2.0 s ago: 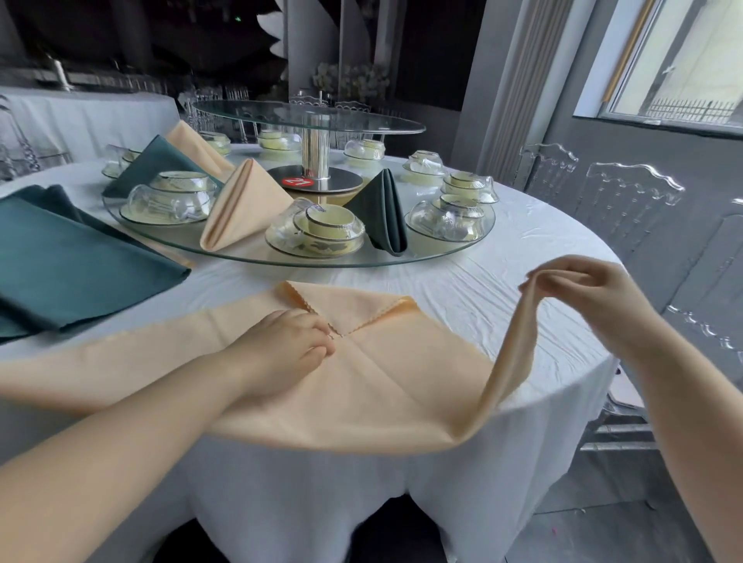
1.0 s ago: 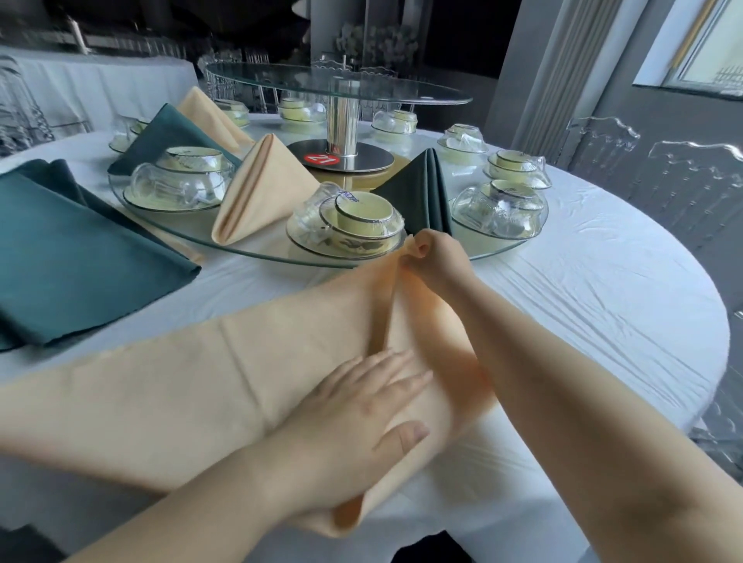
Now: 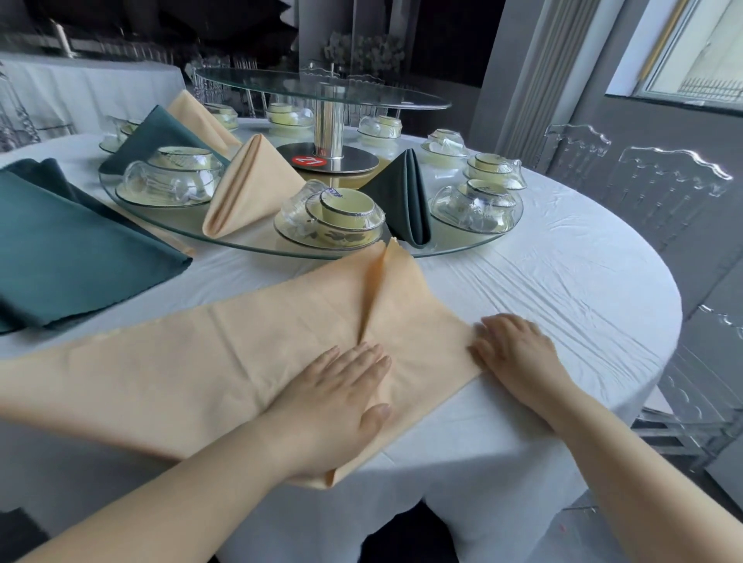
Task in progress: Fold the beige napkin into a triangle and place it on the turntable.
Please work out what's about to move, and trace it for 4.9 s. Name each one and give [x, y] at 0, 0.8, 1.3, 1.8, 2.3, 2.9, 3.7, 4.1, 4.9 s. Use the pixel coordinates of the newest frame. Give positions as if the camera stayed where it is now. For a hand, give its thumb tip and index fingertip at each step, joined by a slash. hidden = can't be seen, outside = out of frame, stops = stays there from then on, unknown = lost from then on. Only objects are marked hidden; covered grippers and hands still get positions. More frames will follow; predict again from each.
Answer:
beige napkin: [302, 354] [291, 368] [270, 380] [297, 394] [363, 364] [365, 363] [361, 353] stops
left hand: [381, 414]/[403, 333] [44, 451]/[123, 389] outside [32, 364]/[74, 354] [365, 256]/[352, 252] [367, 241]/[355, 222] [371, 423]/[368, 334] [270, 320]/[242, 285] [354, 403]/[359, 372]
right hand: [466, 331]/[474, 310] [336, 463]/[328, 445] [355, 457]/[338, 448] [392, 336]/[386, 319] [380, 336]/[375, 311] [360, 311]/[387, 333] [351, 306]/[365, 315] [352, 305]/[365, 314] [363, 328]/[381, 334]

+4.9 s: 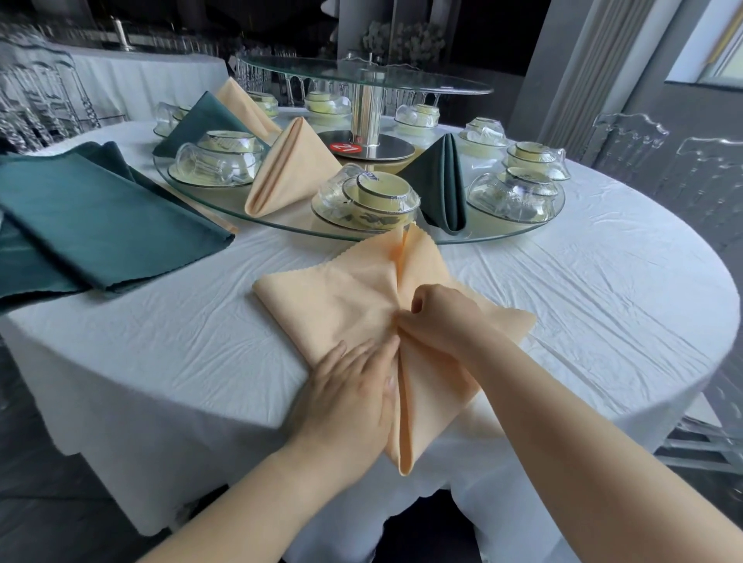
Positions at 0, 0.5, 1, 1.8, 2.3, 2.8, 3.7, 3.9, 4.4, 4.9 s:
beige napkin: [389, 331] [387, 327] [388, 327] [397, 325] [429, 315] [390, 356] [370, 334] [371, 336] [374, 327] [375, 314]
left hand: [383, 376]/[389, 349] [385, 381]/[391, 350] [438, 481]/[406, 385] [370, 420]/[405, 393] [403, 301]/[414, 343] [414, 19]/[426, 42] [363, 250]/[359, 252] [315, 287]/[311, 278] [263, 302]/[262, 291] [254, 302]/[249, 296]
right hand: [394, 309]/[412, 316] [400, 296]/[403, 302] [397, 339]/[392, 330] [475, 433]/[428, 371] [467, 311]/[442, 303] [536, 105]/[499, 137] [408, 250]/[418, 253] [411, 251]/[418, 257] [469, 296]/[465, 289] [484, 302]/[481, 297]

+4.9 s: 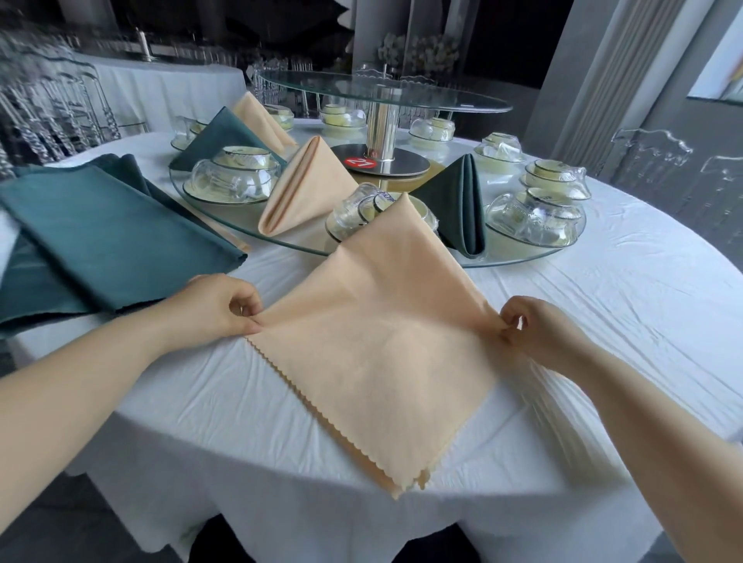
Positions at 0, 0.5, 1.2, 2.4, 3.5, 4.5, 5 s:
beige napkin: [389, 342] [389, 379] [403, 381] [388, 391] [383, 378] [384, 244] [364, 345]
left hand: [265, 327]/[259, 323] [236, 317]/[255, 324] [422, 379]/[397, 313] [385, 330]/[388, 300] [285, 295]/[294, 292] [283, 217]/[281, 219] [281, 393]/[297, 357]
right hand: [504, 332]/[502, 329] [525, 347]/[510, 350] [485, 344]/[490, 343] [388, 340]/[375, 307] [423, 314]/[410, 288] [472, 245]/[476, 242] [445, 406]/[446, 380]

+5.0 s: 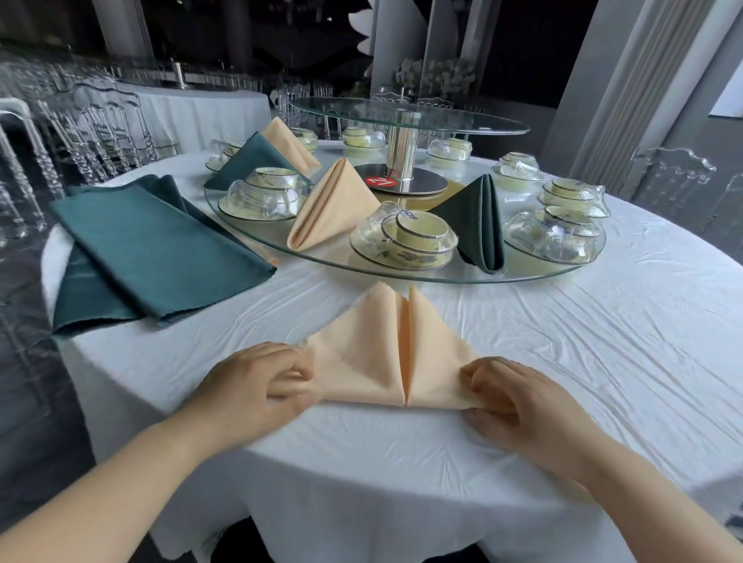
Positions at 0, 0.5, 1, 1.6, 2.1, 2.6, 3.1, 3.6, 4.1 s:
beige napkin: [389, 354] [372, 358] [373, 358] [376, 344] [453, 391] [448, 350] [459, 361] [445, 374] [449, 364]
left hand: [313, 396]/[326, 364] [326, 386]/[323, 381] [276, 367]/[258, 377] [314, 288]/[318, 290] [548, 333]/[534, 342] [553, 407]/[536, 415] [480, 364]/[499, 339] [442, 336]/[453, 313] [435, 289]/[428, 276]
right hand: [467, 415]/[468, 390] [381, 371]/[373, 355] [378, 372]/[370, 340] [382, 359]/[373, 331] [499, 377]/[519, 369] [598, 370]/[578, 350] [494, 360]/[474, 339] unknown

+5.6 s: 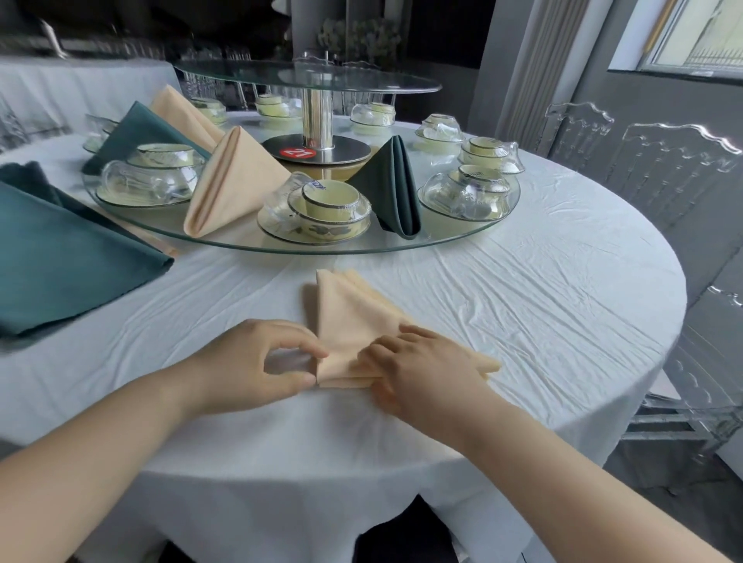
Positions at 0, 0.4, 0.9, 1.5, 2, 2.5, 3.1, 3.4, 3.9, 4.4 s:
beige napkin: [362, 331] [368, 320] [365, 285] [357, 335] [399, 294] [397, 290] [399, 290] [401, 290] [427, 295] [426, 292]
left hand: [318, 385]/[344, 373] [344, 345]/[351, 319] [358, 261]/[337, 271] [374, 298]/[367, 279] [312, 256]/[321, 224] [332, 266]/[347, 237] [311, 275]/[313, 239] [284, 265]/[282, 234] [349, 262]/[355, 230] [311, 247]/[306, 236]
right hand: [375, 384]/[378, 390] [392, 325]/[372, 316] [385, 216]/[354, 205] [378, 249]/[388, 221] [410, 253]/[410, 222] [413, 263]/[415, 249] [413, 258]/[419, 245] [424, 260]/[426, 246] [440, 260]/[444, 247] [436, 258]/[445, 247]

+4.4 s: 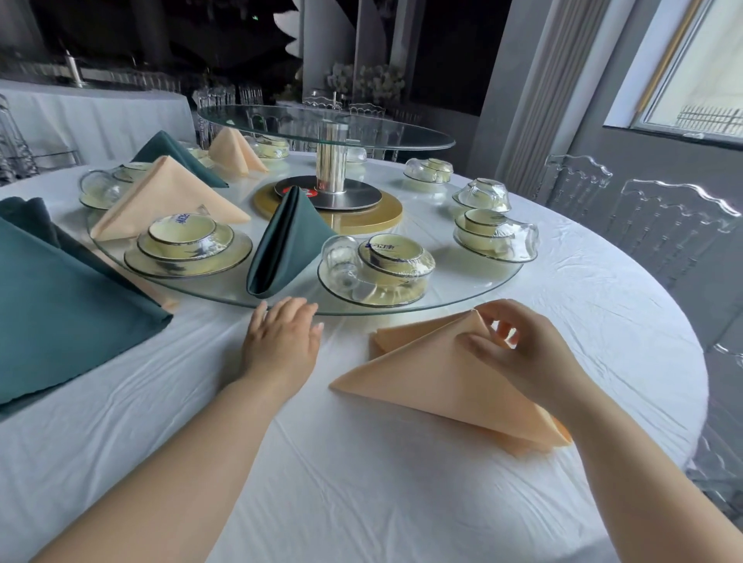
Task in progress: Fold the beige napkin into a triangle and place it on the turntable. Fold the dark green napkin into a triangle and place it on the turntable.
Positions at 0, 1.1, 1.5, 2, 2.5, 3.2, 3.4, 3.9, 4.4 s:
beige napkin: [447, 377] [437, 245] [409, 249] stops
dark green napkin: [58, 308] [58, 308] [58, 308] [58, 308] [58, 308] [58, 308] [58, 308] [58, 308] outside
left hand: [320, 311]/[315, 294] [363, 345]/[361, 303] [369, 346]/[359, 305] [368, 351]/[363, 302] [358, 354]/[362, 301] [364, 354]/[356, 320] [329, 358]/[331, 330] outside [8, 323]/[12, 320]
right hand: [455, 335]/[467, 327] [450, 199]/[452, 206] [408, 221]/[425, 223] [406, 270]/[436, 264] [409, 272]/[436, 266] [391, 342]/[415, 298] [380, 362]/[386, 346] stops

